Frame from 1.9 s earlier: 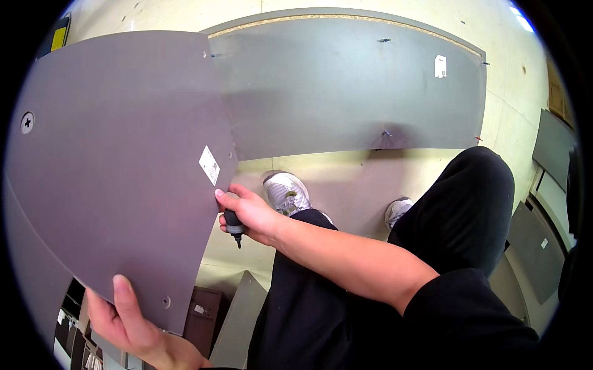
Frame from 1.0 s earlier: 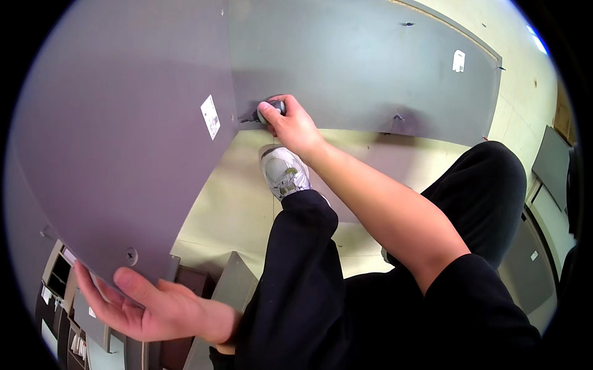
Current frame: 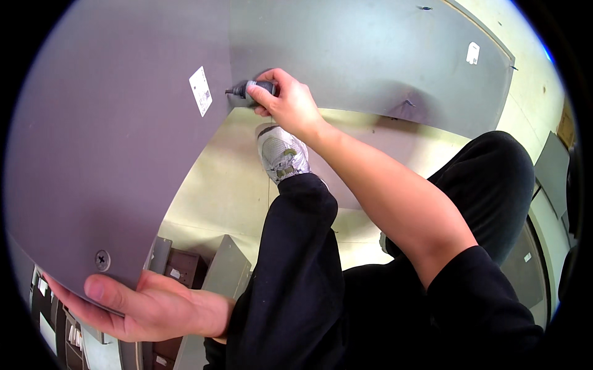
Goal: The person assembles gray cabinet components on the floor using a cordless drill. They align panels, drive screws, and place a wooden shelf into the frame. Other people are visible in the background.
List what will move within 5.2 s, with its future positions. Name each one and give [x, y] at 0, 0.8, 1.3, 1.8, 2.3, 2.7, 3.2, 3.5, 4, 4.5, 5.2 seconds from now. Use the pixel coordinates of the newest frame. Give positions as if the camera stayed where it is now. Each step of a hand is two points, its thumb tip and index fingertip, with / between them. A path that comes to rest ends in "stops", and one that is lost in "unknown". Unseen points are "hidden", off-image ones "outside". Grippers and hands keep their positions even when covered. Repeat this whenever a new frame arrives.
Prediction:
small black and gray screwdriver: [254, 90] [244, 95] [274, 30] outside outside outside outside outside hidden hidden [451, 292]
right hand: [255, 86]/[262, 84] [246, 79]/[257, 92] [272, 12]/[283, 20] outside outside outside outside outside outside outside [462, 289]/[453, 292]

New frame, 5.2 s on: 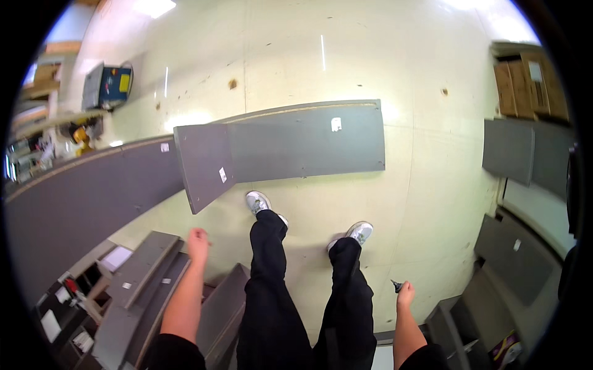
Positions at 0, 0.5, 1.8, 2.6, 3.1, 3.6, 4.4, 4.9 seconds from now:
small black and gray screwdriver: [399, 287] [372, 328] hidden hidden [454, 286] [425, 284] stops
small gray shelf panel: [509, 150] [509, 150] [483, 128] [400, 193] [284, 176] [282, 153] [280, 150] [277, 149]
left hand: [202, 231]/[204, 233] [381, 249]/[378, 247] [504, 131]/[496, 124] [415, 205]/[404, 195] [283, 190]/[269, 185] [282, 157]/[268, 155] [283, 154]/[268, 153] [277, 149]/[258, 151]
right hand: [408, 281]/[403, 288] [382, 326]/[375, 329] [385, 339]/[377, 344] [456, 315]/[450, 321] [464, 278]/[456, 282] [432, 272]/[425, 282] stops

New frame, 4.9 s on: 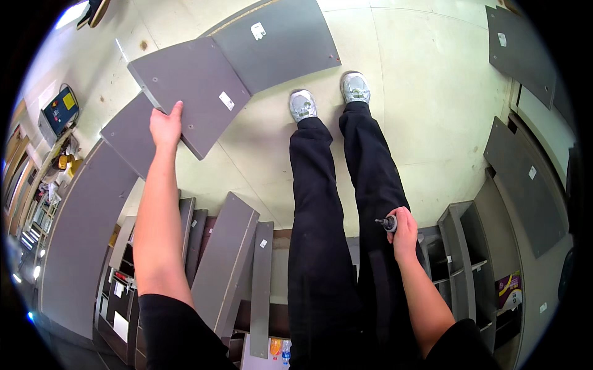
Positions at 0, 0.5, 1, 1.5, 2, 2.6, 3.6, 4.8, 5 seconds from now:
small black and gray screwdriver: [389, 223] [390, 221] [391, 221] [331, 95] [232, 33] [234, 33] [230, 33] [258, 86] [258, 89]
small gray shelf panel: [193, 92] [192, 93] [197, 95] [189, 89] [185, 87] [178, 85] [185, 81] [191, 90] [191, 90]
left hand: [180, 103]/[168, 111] [181, 102]/[169, 109] [194, 107]/[181, 116] [195, 113]/[185, 117] [190, 114]/[182, 115] [196, 113]/[185, 117] [198, 109]/[187, 114] [191, 112]/[180, 115] [192, 113]/[181, 116]
right hand: [401, 208]/[392, 220] [401, 205]/[391, 218] [402, 205]/[392, 216] [339, 89]/[330, 84] [226, 34]/[236, 29] [235, 38]/[232, 29] [225, 25]/[234, 24] [255, 88]/[260, 83] [260, 94]/[258, 84]

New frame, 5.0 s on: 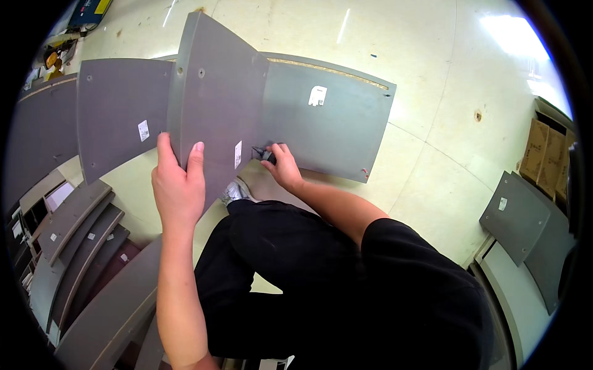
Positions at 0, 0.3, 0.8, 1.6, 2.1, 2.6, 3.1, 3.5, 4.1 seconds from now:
small gray shelf panel: [219, 109] [220, 109] [219, 111] [221, 108] [216, 113] [224, 103] [221, 104] [223, 100] [221, 97]
right hand: [266, 162]/[270, 149] [268, 163]/[270, 150] [261, 163]/[269, 155] [266, 158]/[270, 150] [261, 161]/[263, 150] [265, 164]/[263, 151] [273, 141]/[277, 147] [269, 142]/[273, 151] [275, 138]/[276, 150]

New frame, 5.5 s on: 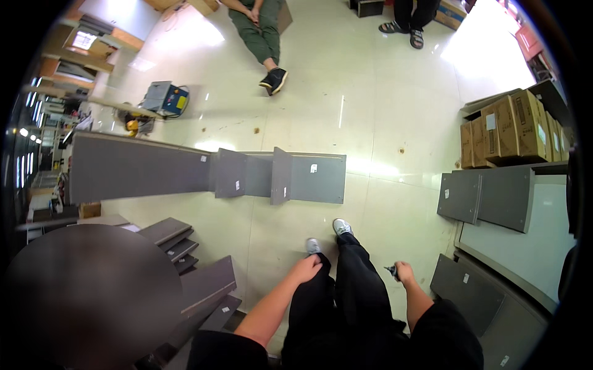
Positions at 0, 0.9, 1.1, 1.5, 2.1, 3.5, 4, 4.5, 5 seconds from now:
small black and gray screwdriver: [394, 271] [400, 345] [422, 326] [427, 310] [420, 255] [252, 199] [203, 230] [161, 258] [152, 305]
long gray grooved panel: [202, 289] [202, 289] [202, 289] [202, 289] [202, 289] [202, 289] [152, 288] [162, 305] [188, 323]
left hand: [321, 265]/[317, 262] [283, 319]/[280, 319] [325, 287]/[322, 286] [365, 320]/[364, 315] [314, 334]/[314, 333] [147, 315]/[143, 313] [116, 303]/[107, 307] [130, 317]/[116, 322] [154, 348]/[147, 347]
right hand: [397, 264]/[395, 270] [405, 338]/[405, 335] [427, 316]/[425, 317] [424, 306]/[425, 304] [412, 247]/[410, 243] [241, 202]/[244, 199] [249, 219]/[253, 216] [158, 265]/[157, 260] [149, 307]/[147, 303]

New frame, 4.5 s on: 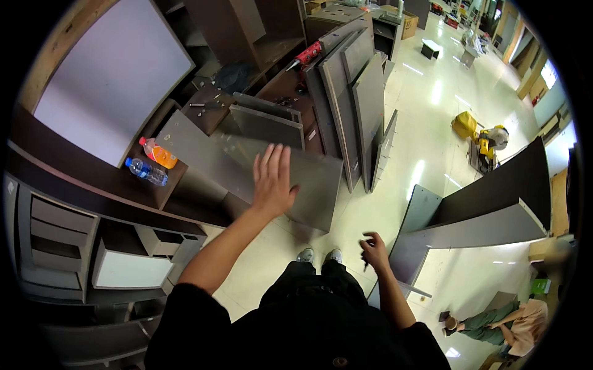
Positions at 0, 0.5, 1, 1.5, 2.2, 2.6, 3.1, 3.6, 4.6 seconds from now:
small black and gray screwdriver: [368, 253] [318, 259] [291, 242] [239, 226] [291, 240] [368, 332] [356, 299] [345, 317] [301, 290]
long gray grooved panel: [292, 183] [266, 224] [266, 221] [215, 226] [183, 215] [186, 215] [190, 217] [217, 218] hidden
left hand: [297, 185]/[288, 150] [235, 226]/[235, 209] [207, 234]/[193, 224] [168, 242]/[155, 237] [141, 216]/[128, 209] [137, 213]/[123, 208] [148, 207]/[127, 205] [263, 192]/[268, 180] [265, 128]/[265, 117]
right hand: [360, 243]/[365, 235] [315, 249]/[319, 235] [286, 228]/[293, 219] [220, 205]/[228, 202] [278, 235]/[282, 230] [369, 322]/[367, 326] [358, 289]/[361, 289] [349, 309]/[344, 312] [310, 283]/[312, 282]

